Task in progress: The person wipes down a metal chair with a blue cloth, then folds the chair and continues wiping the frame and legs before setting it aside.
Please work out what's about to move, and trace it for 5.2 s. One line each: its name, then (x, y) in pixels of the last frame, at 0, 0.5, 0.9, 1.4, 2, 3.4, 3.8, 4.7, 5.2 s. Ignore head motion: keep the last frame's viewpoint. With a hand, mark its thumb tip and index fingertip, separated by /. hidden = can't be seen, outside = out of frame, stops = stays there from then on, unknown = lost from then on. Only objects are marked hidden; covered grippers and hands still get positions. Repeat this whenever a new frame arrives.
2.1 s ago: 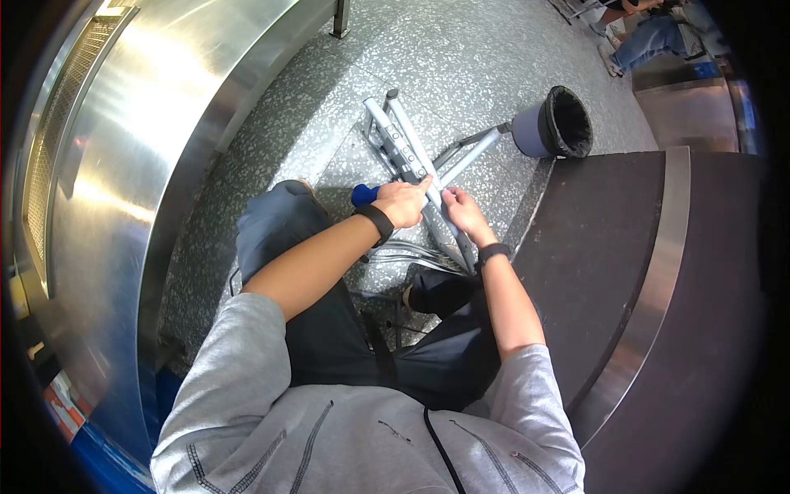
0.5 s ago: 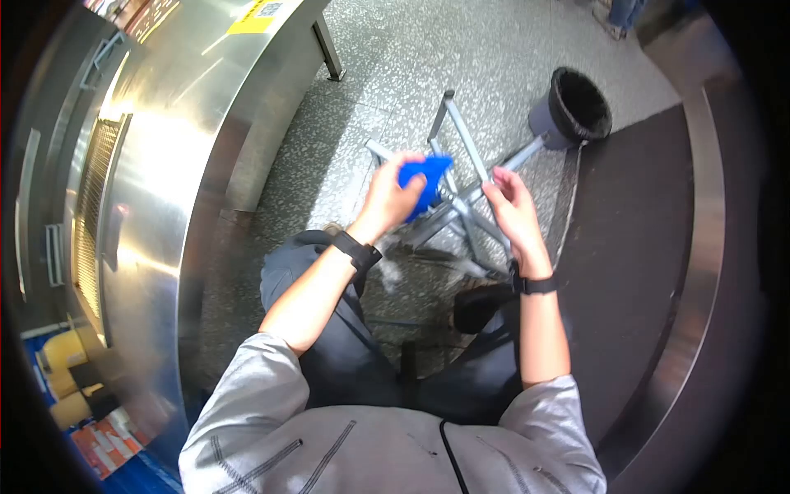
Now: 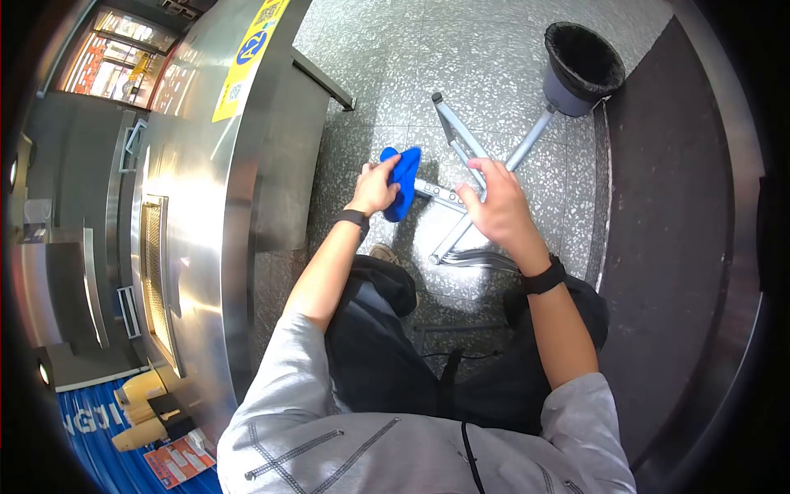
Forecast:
blue cloth: (401, 182) (403, 208) (400, 227) (408, 224) (363, 175) (418, 208) (409, 178) (440, 234) (468, 225)
left hand: (394, 188)/(397, 156) (402, 226)/(393, 203) (386, 214)/(379, 208) (403, 233)/(391, 212) (367, 164)/(364, 167) (418, 217)/(407, 209) (403, 179)/(412, 190) (410, 211)/(403, 223) (411, 210)/(401, 220)
right hand: (464, 187)/(474, 166) (462, 237)/(465, 202) (474, 238)/(459, 216) (474, 234)/(461, 215) (474, 234)/(461, 215) (471, 237)/(462, 213) (425, 234)/(450, 178) (444, 257)/(430, 244) (471, 249)/(462, 223)

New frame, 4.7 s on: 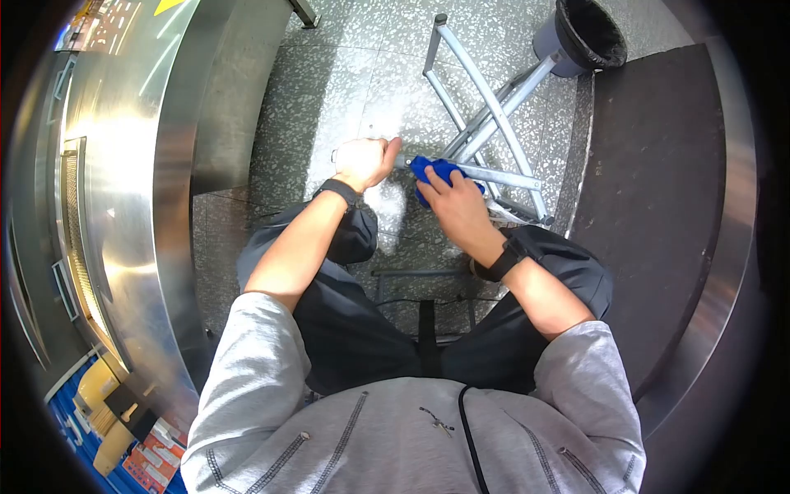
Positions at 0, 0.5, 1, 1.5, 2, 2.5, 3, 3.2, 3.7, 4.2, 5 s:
gray metal folding chair: (475, 138) (481, 142) (480, 145) (481, 148) (485, 143) (482, 180) (474, 191) (478, 192) (485, 188) stops
blue cloth: (438, 174) (470, 167) (511, 172) (518, 162) (518, 164) (524, 200) (492, 158) (492, 160) (464, 126) (484, 151) (508, 157)
left hand: (399, 143)/(384, 156) (400, 142)/(382, 152) (397, 141)/(380, 150) (415, 139)/(398, 136) (445, 189)/(451, 156) (460, 249)/(458, 219) (474, 176)/(492, 139) (483, 180)/(498, 150) (462, 118)/(456, 107) (483, 145)/(477, 134) (509, 168)/(506, 155)
right hand: (441, 201)/(425, 184) (470, 195)/(465, 164) (504, 196)/(504, 166) (520, 180)/(522, 172) (516, 167)/(527, 153) (514, 166)/(521, 151) (503, 179)/(520, 171) (512, 171)/(512, 189) (518, 170)/(513, 193) stops

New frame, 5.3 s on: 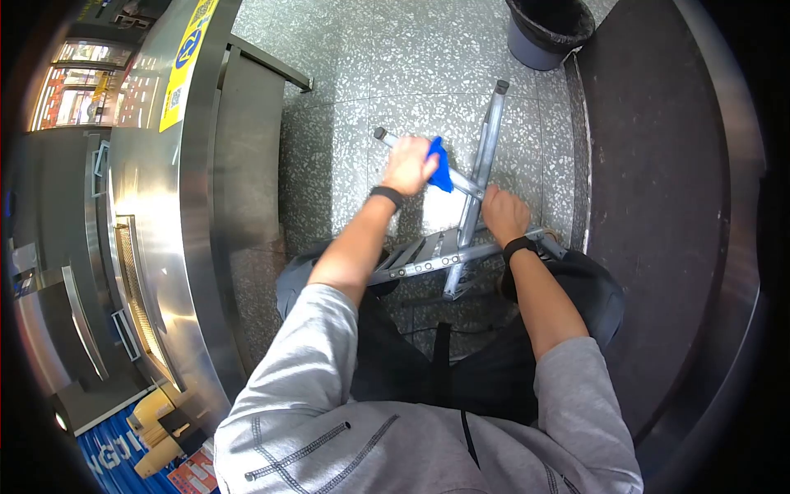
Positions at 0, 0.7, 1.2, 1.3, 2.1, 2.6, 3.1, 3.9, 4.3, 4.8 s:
blue cloth: (438, 165) (444, 163) (469, 180) (467, 178) (471, 179) (387, 178) (410, 186) (507, 227) (469, 202) (535, 137)
left hand: (436, 158)/(429, 152) (440, 147)/(429, 144) (468, 169)/(459, 166) (464, 167)/(455, 165) (469, 163)/(462, 161) (378, 151)/(381, 150) (409, 162)/(417, 163) (385, 151)/(392, 150) stops
right hand: (494, 186)/(497, 207) (495, 187)/(498, 206) (494, 186)/(497, 206) (494, 186)/(497, 206) (493, 185)/(497, 205) (490, 182)/(495, 203) (409, 183)/(410, 151) (503, 211)/(517, 201) (476, 209)/(479, 187) (547, 112)/(557, 113)

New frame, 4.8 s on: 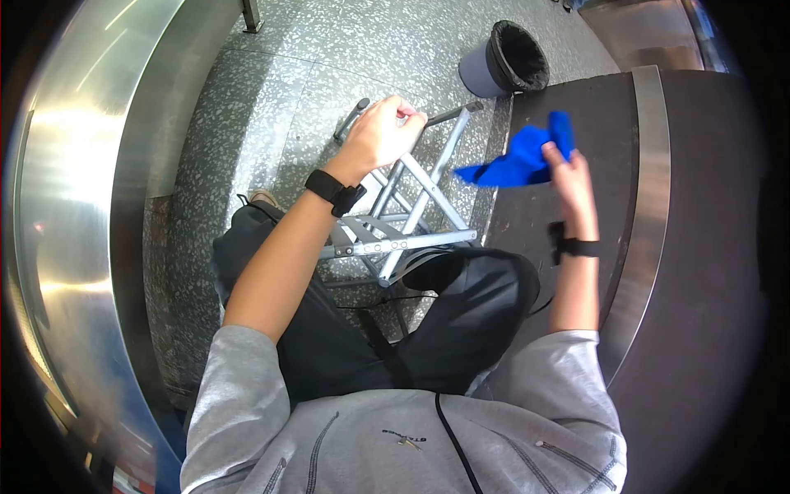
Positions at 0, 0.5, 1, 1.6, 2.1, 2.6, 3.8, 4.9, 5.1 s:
blue cloth: (525, 157) (515, 94) (449, 118) (436, 152) (436, 145) (440, 129) (427, 193) (445, 199) (506, 231)
left hand: (422, 119)/(409, 117) (418, 115)/(410, 114) (425, 113)/(414, 111) (433, 118)/(420, 116) (427, 112)/(419, 108) (433, 114)/(420, 115) (428, 149)/(412, 139) (419, 147)/(406, 136) (423, 153)/(411, 139)
right hand: (546, 145)/(545, 147) (520, 92)/(526, 92) (461, 105)/(465, 113) (448, 125)/(455, 136) (436, 133)/(451, 141) (445, 104)/(449, 119) (415, 176)/(431, 190) (445, 190)/(446, 192) (504, 219)/(510, 215)

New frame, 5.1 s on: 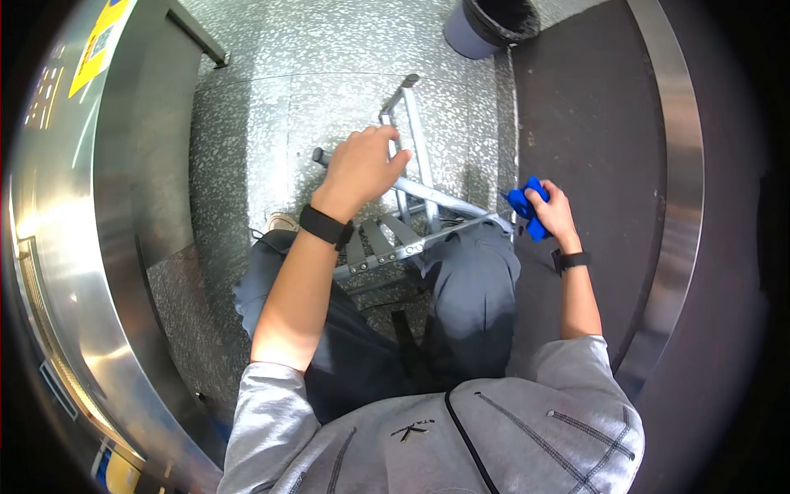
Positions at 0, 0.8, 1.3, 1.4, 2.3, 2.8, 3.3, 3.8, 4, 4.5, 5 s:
gray metal folding chair: (410, 204) (420, 171) (424, 169) (424, 169) (424, 169) (424, 169) (424, 169) (424, 169) (427, 170) (413, 174) (416, 156)
blue cloth: (528, 206) (514, 167) (486, 146) (475, 165) (492, 146) (450, 134) (418, 130) (504, 133) (503, 150) (477, 161) (464, 241)
left hand: (405, 154)/(390, 140) (408, 174)/(398, 149) (432, 187)/(419, 167) (430, 187)/(416, 169) (417, 177)/(405, 156) (425, 173)/(410, 149) (429, 170)/(414, 148) (427, 170)/(411, 150) (425, 167)/(409, 146) (429, 262)/(433, 207) (378, 186)/(386, 147)
right hand: (524, 194)/(531, 187) (512, 160)/(515, 145) (480, 158)/(491, 145) (467, 179)/(477, 167) (486, 135)/(492, 118) (437, 153)/(429, 124) (438, 144)/(424, 122) (499, 147)/(508, 130) (508, 140)/(513, 132) (484, 153)/(489, 138) (458, 228)/(466, 217)

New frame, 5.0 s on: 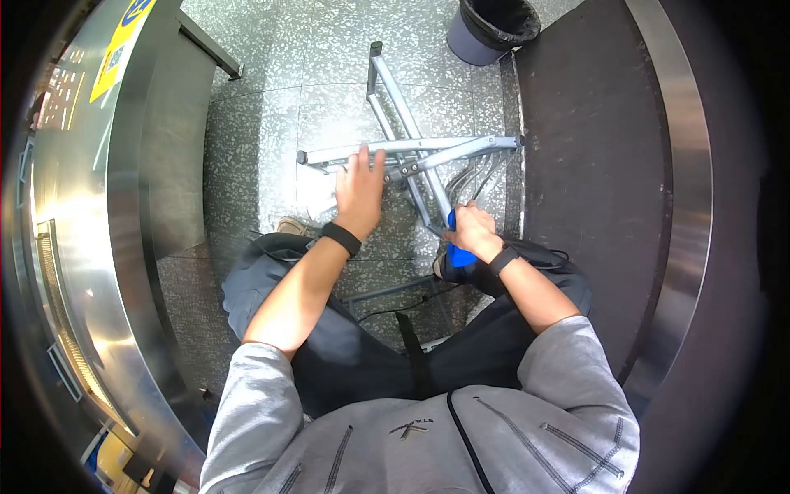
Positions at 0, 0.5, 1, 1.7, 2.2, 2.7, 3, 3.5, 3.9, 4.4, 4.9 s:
gray metal folding chair: (413, 161) (405, 149) (407, 147) (414, 165) (413, 163) (412, 161) (406, 168) (393, 182) (382, 200) (381, 215) (375, 198)
blue cloth: (459, 245) (463, 171) (444, 172) (438, 238) (428, 201) (456, 228) (440, 152) (425, 188) (409, 219) (487, 133) (467, 181)
left hand: (368, 188)/(375, 149) (351, 170)/(353, 140) (357, 175)/(354, 141) (359, 192)/(357, 160) (359, 192)/(357, 166) (364, 191)/(359, 163) (364, 194)/(360, 161) (359, 179)/(383, 136) (376, 208)/(396, 188) (365, 229)/(379, 206) (367, 249)/(385, 220)
right hand: (453, 231)/(461, 220) (459, 175)/(479, 153) (431, 179)/(444, 158) (440, 231)/(442, 234) (427, 190)/(442, 193) (457, 211)/(470, 206) (453, 145)/(457, 150) (434, 172)/(445, 182) (415, 203)/(428, 212) (506, 130)/(497, 127) (456, 168)/(466, 155)

